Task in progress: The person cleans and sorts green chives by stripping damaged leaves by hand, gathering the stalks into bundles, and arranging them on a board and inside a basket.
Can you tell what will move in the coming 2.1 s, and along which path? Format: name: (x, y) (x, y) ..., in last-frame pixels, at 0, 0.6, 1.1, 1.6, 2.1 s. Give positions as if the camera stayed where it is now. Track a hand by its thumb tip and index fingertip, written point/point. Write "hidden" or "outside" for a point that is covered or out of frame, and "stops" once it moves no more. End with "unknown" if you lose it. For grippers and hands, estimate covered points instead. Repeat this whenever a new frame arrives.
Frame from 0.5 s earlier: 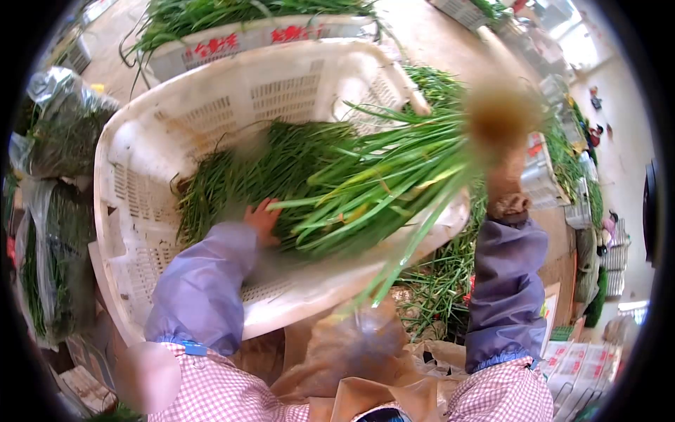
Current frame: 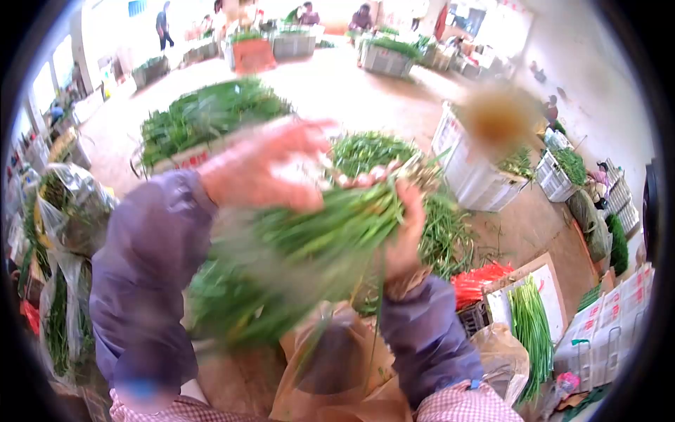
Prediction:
bunch of green chives: (311, 237) (401, 374) (411, 362) (376, 363) (363, 344)
left hand: (309, 203)/(334, 130) (363, 414)/(380, 342) (410, 389)/(393, 357) (395, 344)/(383, 353) (391, 331)/(380, 318)
right hand: (404, 178)/(374, 179) (473, 303)/(461, 293) (458, 316)/(436, 303) (399, 330)/(380, 333) (384, 307)/(376, 305)

